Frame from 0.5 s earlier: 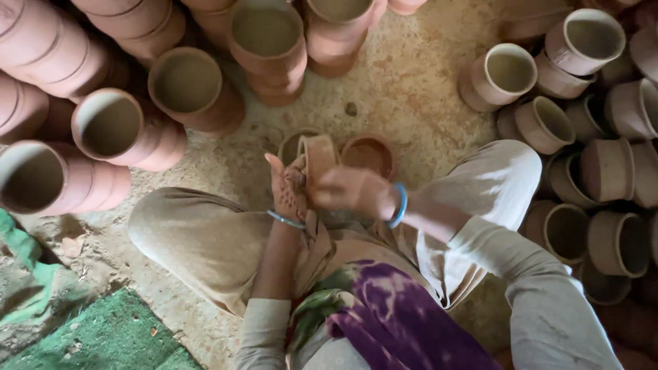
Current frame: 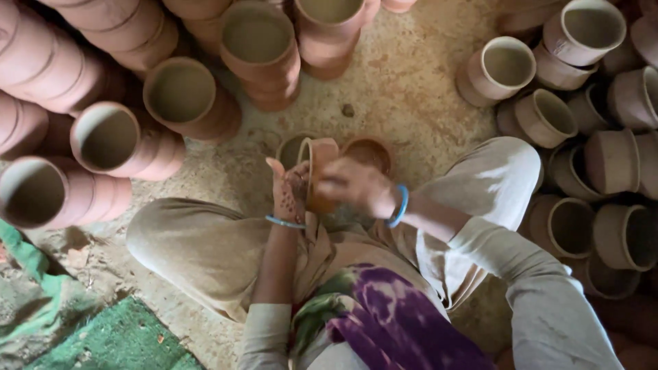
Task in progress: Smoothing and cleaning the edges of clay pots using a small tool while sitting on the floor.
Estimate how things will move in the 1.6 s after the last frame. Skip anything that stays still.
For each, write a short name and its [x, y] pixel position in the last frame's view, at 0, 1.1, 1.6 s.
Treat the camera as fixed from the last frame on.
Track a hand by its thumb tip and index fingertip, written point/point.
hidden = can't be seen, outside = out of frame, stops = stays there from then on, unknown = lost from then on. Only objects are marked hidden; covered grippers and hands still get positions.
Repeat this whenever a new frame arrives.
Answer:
left hand: [271, 163]/[318, 170] [267, 166]/[315, 159] [261, 165]/[312, 154]
right hand: [333, 190]/[321, 183] [337, 200]/[322, 191] [327, 214]/[313, 203]

